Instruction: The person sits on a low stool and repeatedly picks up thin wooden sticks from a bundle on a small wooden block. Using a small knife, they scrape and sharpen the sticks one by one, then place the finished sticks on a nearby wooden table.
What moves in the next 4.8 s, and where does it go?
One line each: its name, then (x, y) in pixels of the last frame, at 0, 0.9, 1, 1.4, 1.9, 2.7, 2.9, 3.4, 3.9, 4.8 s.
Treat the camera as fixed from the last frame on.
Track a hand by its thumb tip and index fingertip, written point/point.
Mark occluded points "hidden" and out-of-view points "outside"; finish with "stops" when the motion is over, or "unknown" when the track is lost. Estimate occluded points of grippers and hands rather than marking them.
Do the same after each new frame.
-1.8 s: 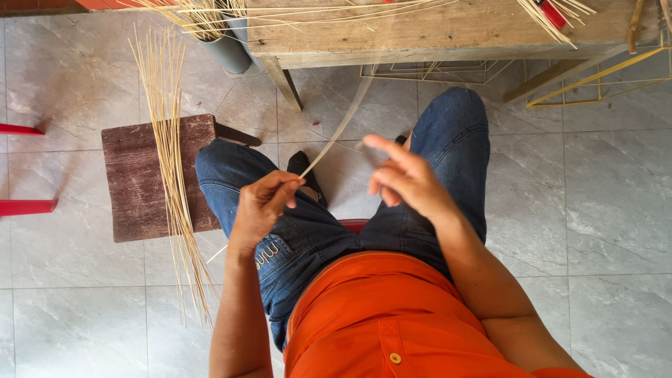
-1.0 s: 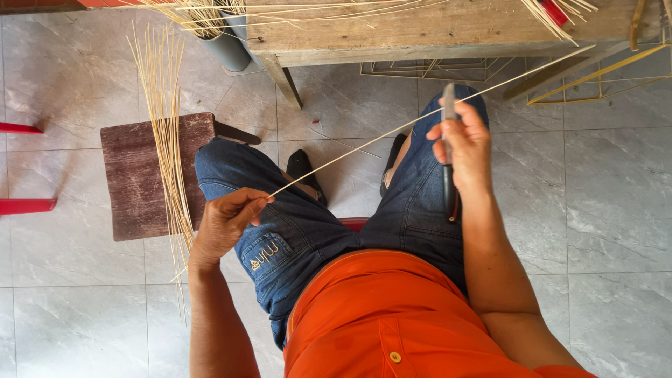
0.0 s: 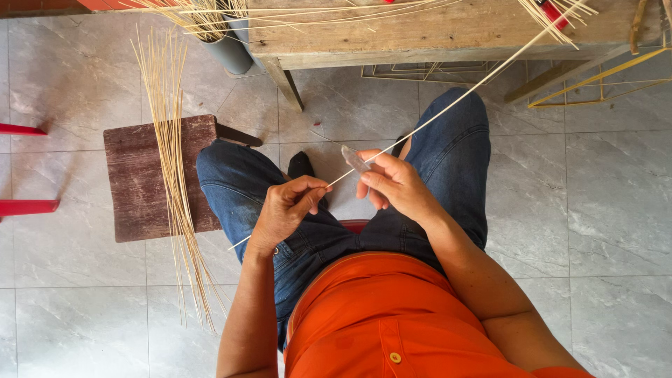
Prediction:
small knife with black handle: (376, 181) (469, 159) (407, 165) (398, 166) (470, 156) (372, 180) (391, 174) (381, 176) (439, 160) (442, 151)
thin bamboo stick: (410, 134) (311, 166) (375, 137) (388, 140) (330, 161) (395, 130) (383, 116) (419, 109) (465, 97) (441, 99)
left hand: (323, 191)/(329, 188) (279, 198)/(286, 194) (302, 190)/(309, 186) (324, 191)/(328, 188) (294, 193)/(301, 191) (333, 179)/(336, 176) (327, 176)/(329, 172) (328, 187)/(333, 180) (311, 190)/(319, 185) (337, 193)/(335, 190)
right hand: (364, 174)/(352, 157) (468, 126)/(466, 102) (407, 158)/(399, 130) (390, 155)/(379, 142) (466, 126)/(467, 97) (365, 174)/(356, 155) (377, 166)/(371, 147) (370, 174)/(360, 154) (428, 133)/(420, 116) (433, 123)/(428, 101)

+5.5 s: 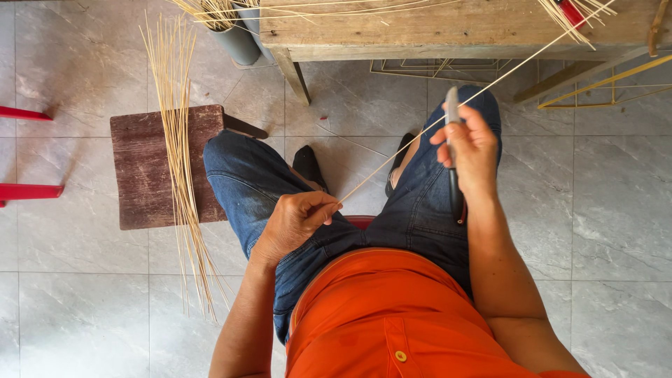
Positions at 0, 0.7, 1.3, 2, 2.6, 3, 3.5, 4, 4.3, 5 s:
small knife with black handle: (456, 154) (413, 160) (385, 182) (410, 167) (426, 170) (381, 180) (412, 172) (444, 155) (465, 150) (461, 158)
thin bamboo stick: (478, 94) (457, 91) (414, 77) (423, 106) (459, 101) (401, 119) (369, 152) (317, 175) (252, 195) (154, 136)
left hand: (336, 206)/(339, 203) (341, 196)/(339, 191) (351, 191)/(356, 193) (321, 205)/(328, 202) (289, 202)/(287, 190) (339, 183)/(343, 173) (313, 192)/(317, 181) (302, 189)/(307, 185) (257, 192)/(261, 185) (163, 160)/(157, 155)
right hand: (446, 124)/(444, 106) (406, 151)/(398, 134) (378, 180)/(365, 159) (404, 158)/(395, 131) (413, 141)/(404, 127) (370, 167)/(359, 153) (402, 144)/(390, 133) (440, 124)/(435, 110) (467, 114)/(467, 100) (462, 122)/(458, 110)

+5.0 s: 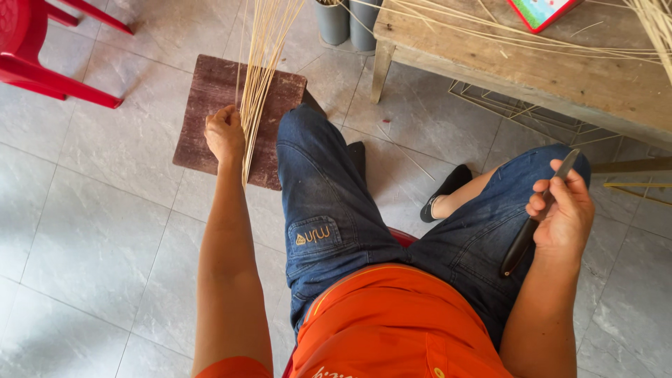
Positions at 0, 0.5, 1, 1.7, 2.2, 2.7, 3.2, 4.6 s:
small knife with black handle: (540, 212) (516, 200) (508, 199) (503, 194) (501, 193) (504, 197) (477, 217) (491, 211)
thin bamboo stick: (237, 89) (240, 120) stops
thin bamboo stick: hidden hidden hidden (469, 21) outside (583, 61) (505, 146) (487, 155)
left hand: (236, 114)/(231, 108) (297, 68)/(296, 60) (438, 24)/(443, 17) (454, 1)/outside outside (590, 64)/(593, 58) (433, 171)/(433, 167) (393, 193)/(400, 188)
right hand: (555, 177)/(556, 164) (528, 169)/(514, 152) (513, 163)/(495, 149) (504, 159)/(486, 145) (505, 157)/(486, 142) (509, 160)/(497, 139) (472, 195)/(466, 159) (489, 209)/(488, 174)

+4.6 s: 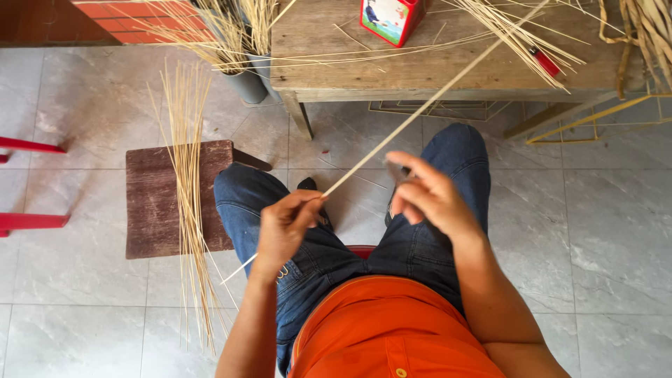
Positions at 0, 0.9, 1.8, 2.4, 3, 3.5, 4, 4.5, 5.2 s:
small knife with black handle: (407, 189) (487, 172) (402, 188) (490, 172) (376, 201) (458, 181) (472, 177) (363, 203) (503, 171)
thin bamboo stick: (383, 144) (354, 184) (369, 175) (325, 202) (379, 164) (384, 173) (329, 149) (377, 152) (330, 196)
left hand: (319, 201)/(324, 195) (280, 228)/(284, 221) (321, 215)/(326, 212) (271, 237)/(277, 232) (325, 209)/(327, 202) (303, 222)/(307, 217) (278, 216)/(280, 207) (331, 205)/(332, 198) (298, 226)/(300, 217)
right hand: (404, 188)/(394, 158) (490, 137)/(489, 122) (393, 173)/(381, 158) (491, 138)/(490, 123) (368, 200)/(355, 176) (454, 153)/(448, 136) (468, 150)/(464, 126) (353, 199)/(343, 178) (507, 136)/(508, 116)

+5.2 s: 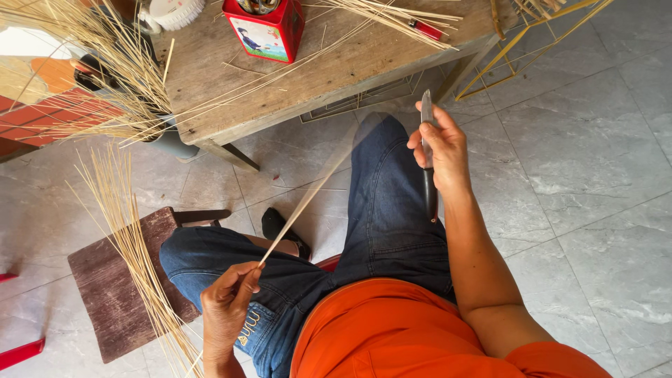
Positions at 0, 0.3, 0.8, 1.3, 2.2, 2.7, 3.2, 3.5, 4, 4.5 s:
small knife with black handle: (428, 155) (334, 216) (350, 196) (405, 165) (388, 182) (347, 234) (339, 238) (372, 185) (347, 219) (340, 215)
thin bamboo stick: (281, 233) (310, 185) (319, 192) (305, 193) (337, 182) (328, 195) (316, 189) (320, 179) (321, 169) (322, 160)
left hand: (258, 273)/(258, 264) (281, 238)/(282, 229) (290, 246)/(294, 235) (271, 263)/(277, 253) (279, 263)/(282, 256) (303, 235)/(303, 219) (282, 242)/(282, 236) (267, 260)/(269, 254) (284, 232)/(285, 221) (289, 228)/(288, 220)
right hand: (419, 123)/(414, 105) (328, 218)/(308, 192) (339, 185)/(324, 179) (398, 135)/(389, 118) (374, 161)/(364, 147) (329, 220)/(312, 199) (319, 220)/(304, 197) (356, 160)/(345, 143) (327, 201)/(309, 183) (321, 205)/(305, 190)

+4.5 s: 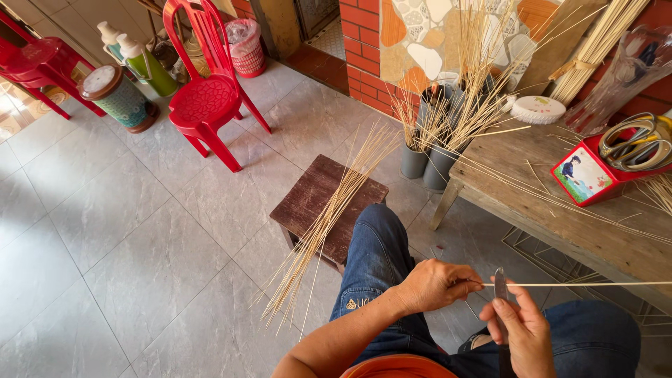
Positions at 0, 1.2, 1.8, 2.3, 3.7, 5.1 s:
small knife with black handle: (503, 328) (535, 334) (506, 326) (507, 329) (547, 341) (572, 354)
thin bamboo stick: (567, 285) (600, 300) (577, 286) (577, 291) (527, 293) (316, 186)
left hand: (477, 290)/(478, 284) (472, 294)/(473, 291) (472, 300)/(477, 307) (475, 294)/(478, 285) (417, 292)/(423, 291) (291, 248)/(294, 241)
right hand: (499, 303)/(496, 281) (533, 312)/(528, 293) (502, 319)/(500, 289) (504, 308)/(501, 285) (548, 308)/(541, 291) (583, 319)/(581, 308)

